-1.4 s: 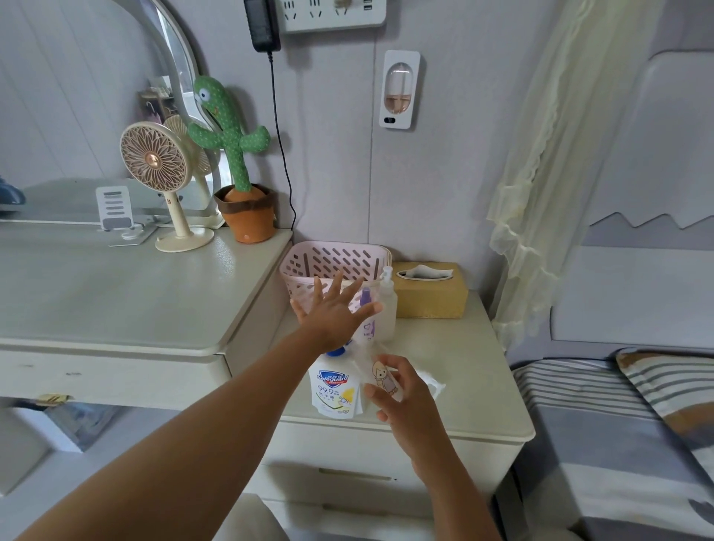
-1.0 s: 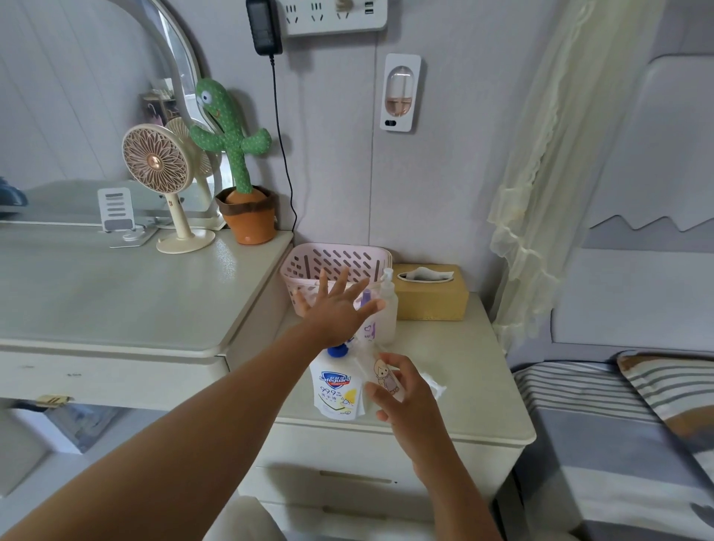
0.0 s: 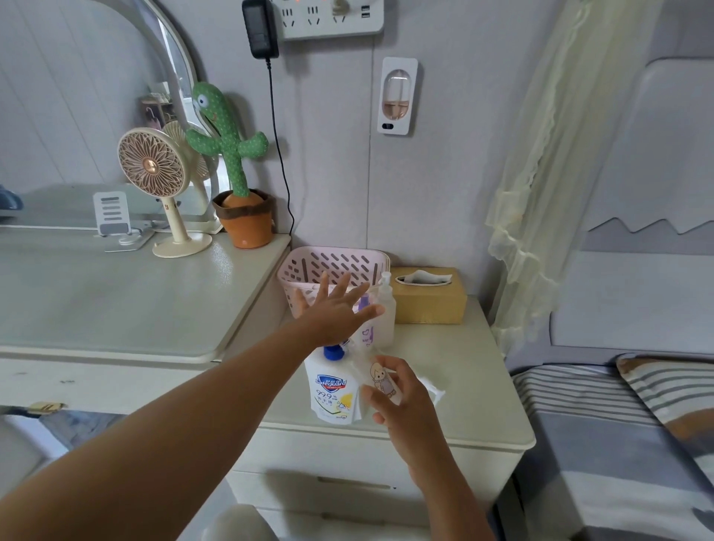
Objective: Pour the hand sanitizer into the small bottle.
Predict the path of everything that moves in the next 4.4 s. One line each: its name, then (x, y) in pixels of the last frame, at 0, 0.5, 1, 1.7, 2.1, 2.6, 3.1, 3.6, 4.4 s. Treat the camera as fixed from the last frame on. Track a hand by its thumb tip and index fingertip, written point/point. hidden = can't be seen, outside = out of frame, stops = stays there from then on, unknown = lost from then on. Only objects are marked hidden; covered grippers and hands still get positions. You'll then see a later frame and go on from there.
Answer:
left hand: (382, 305)/(370, 278) (379, 308)/(372, 284) (378, 308)/(367, 288) (377, 307)/(367, 287) (378, 311)/(366, 293) (378, 313)/(368, 296) (376, 313)/(369, 289) (378, 308)/(366, 286) (379, 308)/(366, 281)

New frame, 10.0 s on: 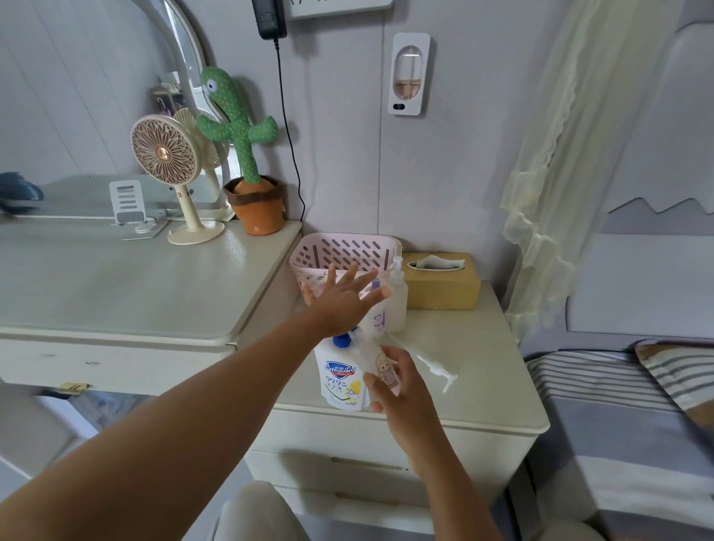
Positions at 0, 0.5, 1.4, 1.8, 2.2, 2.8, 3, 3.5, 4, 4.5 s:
left hand: (386, 289)/(377, 269) (387, 289)/(374, 259) (385, 294)/(374, 268) (383, 289)/(372, 267) (384, 286)/(373, 262) (388, 287)/(375, 266) (387, 290)/(376, 271) (386, 287)/(374, 267) (383, 286)/(366, 252) (377, 284)/(366, 263)

